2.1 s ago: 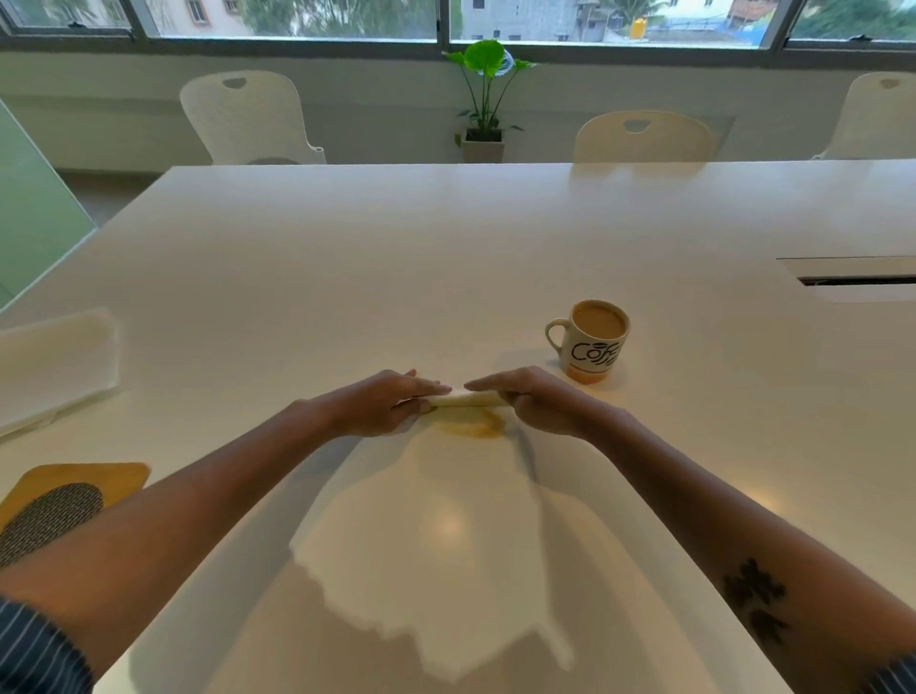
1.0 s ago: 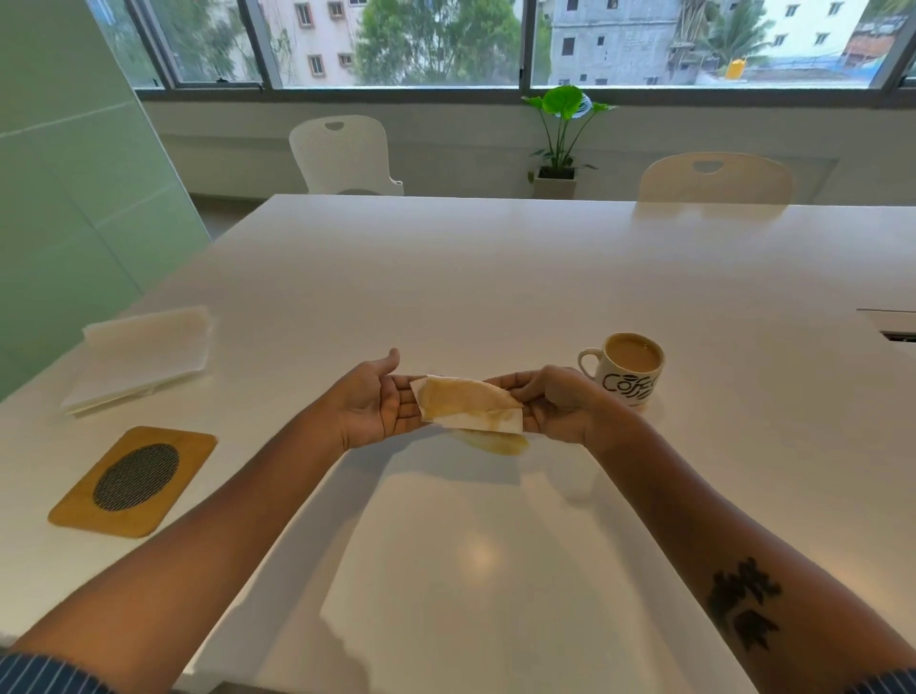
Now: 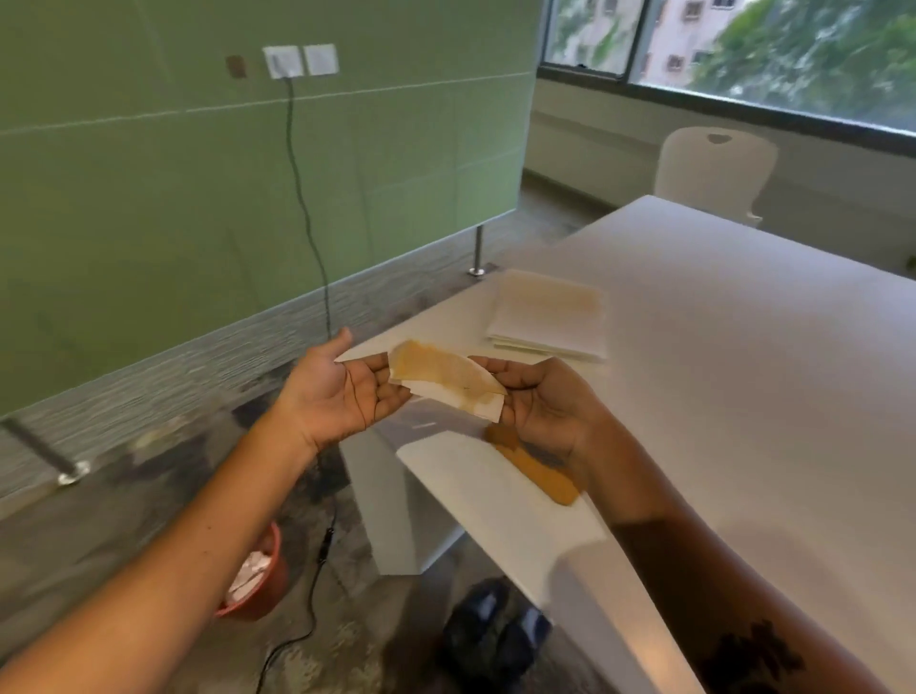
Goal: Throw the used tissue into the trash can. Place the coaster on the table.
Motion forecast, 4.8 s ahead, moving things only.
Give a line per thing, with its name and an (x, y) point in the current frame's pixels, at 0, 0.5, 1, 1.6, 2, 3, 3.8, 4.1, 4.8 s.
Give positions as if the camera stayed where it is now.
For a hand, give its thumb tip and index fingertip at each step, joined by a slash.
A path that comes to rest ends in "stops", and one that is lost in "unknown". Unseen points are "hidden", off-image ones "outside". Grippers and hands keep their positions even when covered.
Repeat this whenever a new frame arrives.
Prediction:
folded coffee-soaked tissue: (445, 379) (214, 384) (162, 490) hidden hidden hidden hidden hidden hidden
left hand: (358, 327)/(416, 360) (99, 384)/(175, 385) outside/(72, 530) (50, 494)/(112, 488) (174, 346)/(210, 356) (522, 329)/(524, 310) (526, 338)/(530, 327) (526, 339)/(528, 330) (536, 291)/(530, 285)
right hand: (498, 388)/(467, 376) (258, 378)/(237, 374) (195, 468)/(184, 477) (243, 468)/(234, 469) (252, 376)/(248, 365) (547, 335)/(548, 314) (572, 347)/(565, 350) (574, 348)/(567, 350) (585, 305)/(577, 305)

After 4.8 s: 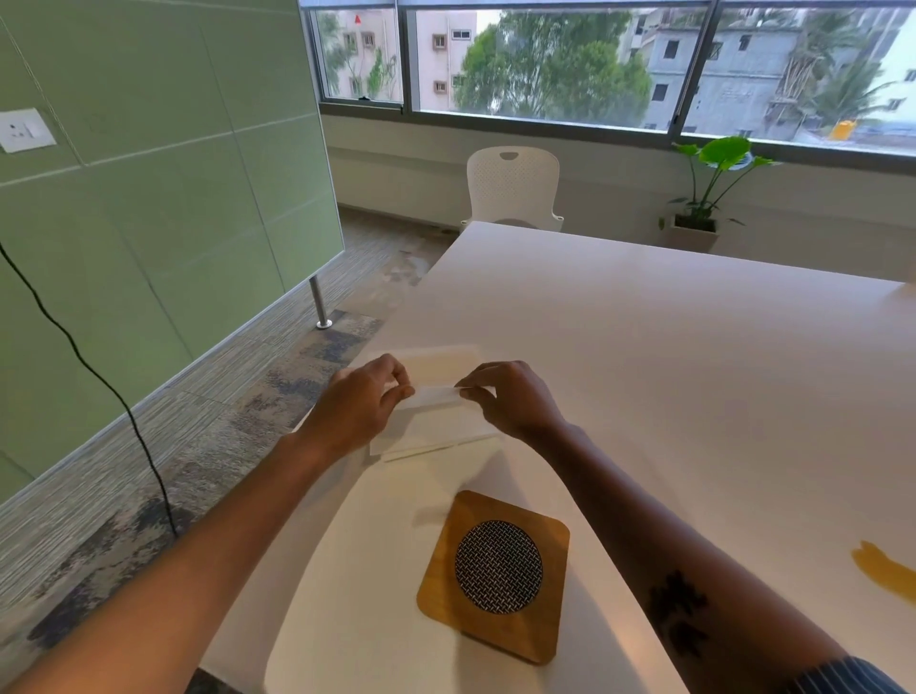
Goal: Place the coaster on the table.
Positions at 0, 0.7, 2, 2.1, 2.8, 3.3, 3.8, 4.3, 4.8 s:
white paper tissue: (432, 389) (480, 391) outside outside (896, 533) (897, 555) (910, 575) outside outside
left hand: (411, 389)/(401, 384) (422, 366)/(408, 327) outside (912, 463)/outside (861, 534)/(888, 528) (851, 558)/(881, 553) (862, 582)/(904, 579) (867, 595)/(910, 579) (907, 631)/(915, 580)
right hand: (469, 386)/(460, 386) (540, 335)/(549, 299) outside outside outside outside outside outside outside

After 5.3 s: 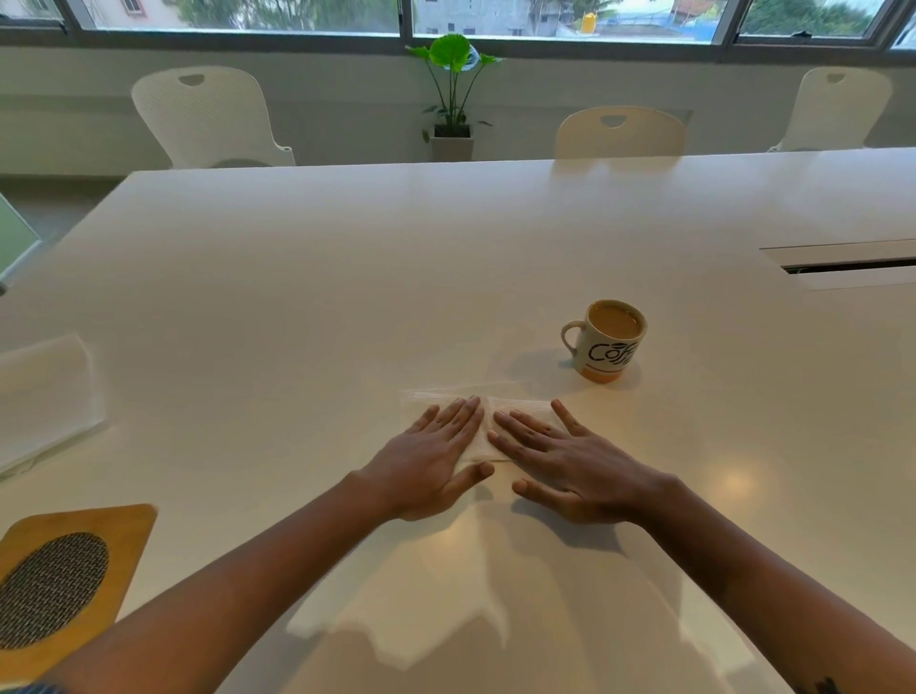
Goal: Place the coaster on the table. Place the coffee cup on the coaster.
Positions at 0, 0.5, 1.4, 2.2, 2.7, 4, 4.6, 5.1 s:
white paper tissue: (484, 426) (471, 421) (469, 429) (473, 460) (475, 482) (544, 444) (583, 461) (592, 499)
left hand: (488, 463)/(480, 405) (475, 462)/(465, 404) (428, 415)/(450, 401) (441, 466)/(451, 447) (447, 496)/(456, 486) (376, 555)/(395, 537) (372, 551)/(382, 508) (378, 540)/(383, 499)
right hand: (515, 479)/(492, 425) (478, 461)/(477, 406) (502, 426)/(486, 408) (510, 468)/(492, 435) (506, 473)/(499, 480) (547, 444)/(538, 433) (579, 454)/(571, 443) (602, 497)/(580, 475)

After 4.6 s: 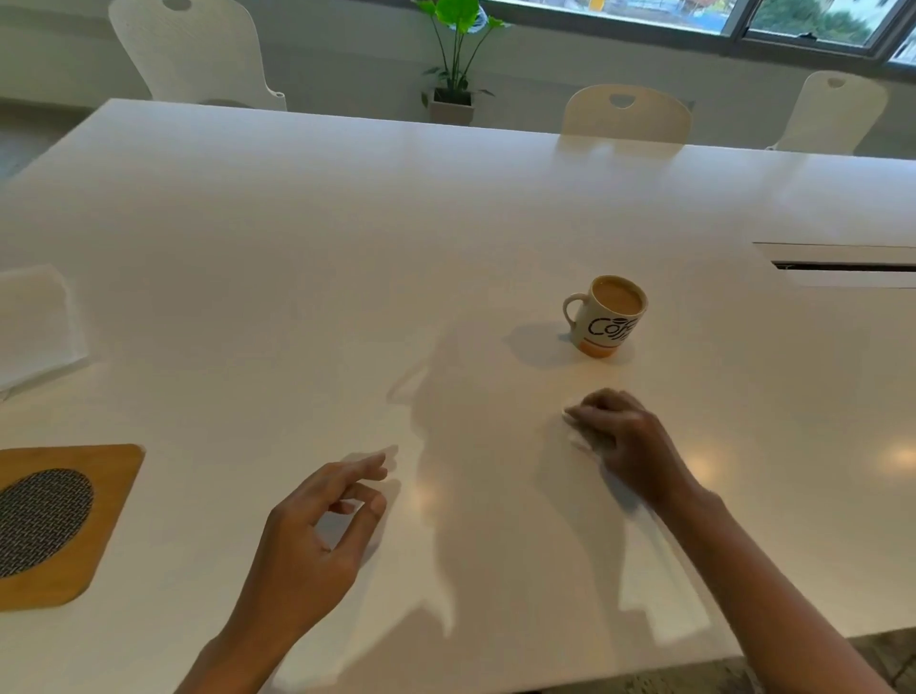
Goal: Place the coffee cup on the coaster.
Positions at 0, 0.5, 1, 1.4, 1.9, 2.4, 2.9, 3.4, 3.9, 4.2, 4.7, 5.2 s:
white paper tissue: (577, 429) (583, 466) (537, 520) (544, 498) (552, 474) (559, 452) hidden hidden hidden hidden outside outside
left hand: (374, 499)/(386, 458) (380, 489)/(386, 449) (358, 468)/(376, 443) (373, 453)/(397, 432) (315, 434)/(359, 421) (244, 432)/(327, 407) (219, 439)/(316, 408) (192, 471)/(315, 417) (244, 512)/(333, 447) (186, 520)/(308, 447) outside unknown
right hand: (574, 422)/(567, 412) (592, 464)/(572, 442) (539, 506)/(530, 511) (508, 475)/(500, 468) (576, 412)/(566, 408) (564, 460)/(551, 439) (515, 467)/(505, 466) (439, 452)/(412, 456) (523, 436)/(499, 427) (463, 603)/(427, 600) outside outside

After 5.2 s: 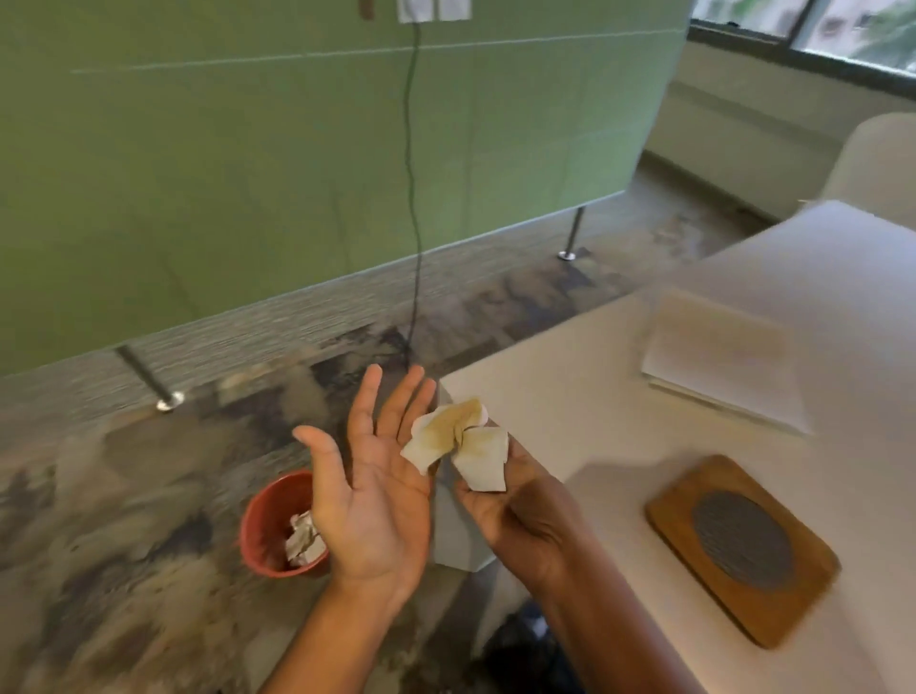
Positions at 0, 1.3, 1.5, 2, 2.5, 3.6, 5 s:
wooden coaster with mesh center: (743, 541) (743, 541) (743, 541) (743, 541) (746, 545) outside outside
left hand: (313, 416)/(387, 367) (68, 532)/(138, 482) (144, 446)/(206, 430) (452, 404)/(488, 397) (717, 486)/(708, 474) outside/(883, 541) outside
right hand: (459, 462)/(452, 420) (308, 463)/(307, 445) (317, 411)/(314, 398) (530, 370)/(530, 357) (733, 572)/(814, 510) outside outside

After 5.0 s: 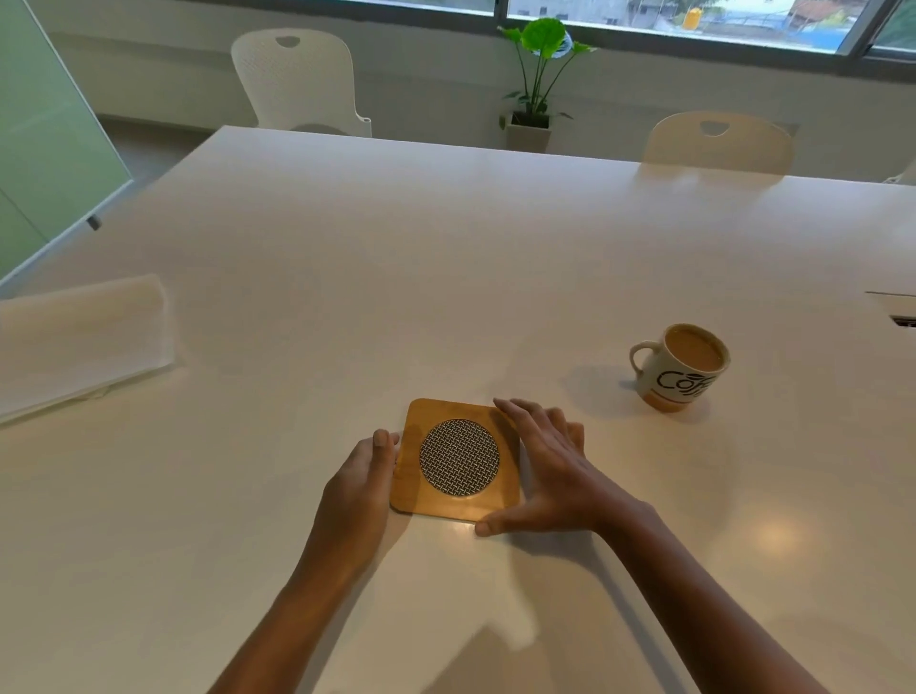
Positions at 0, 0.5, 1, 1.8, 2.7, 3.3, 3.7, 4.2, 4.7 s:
coffee mug with lettering: (681, 368) (681, 368) (681, 368) (686, 365) (628, 327) (504, 377) (465, 411) (460, 427) (462, 428)
left hand: (381, 433)/(408, 439) (495, 424)/(483, 390) (635, 368)/(623, 330) (643, 350)/(641, 343) (579, 313)/(576, 306) (450, 375)/(452, 361) (414, 411)/(418, 398) (407, 427)/(414, 413) (407, 429)/(413, 415)
right hand: (480, 531)/(498, 397) (611, 423)/(646, 380) (689, 393)/(740, 338) (680, 378)/(705, 333) (619, 344)/(649, 285) (490, 402)/(521, 331) (443, 440)/(477, 367) (438, 455)/(473, 382) (440, 459)/(476, 389)

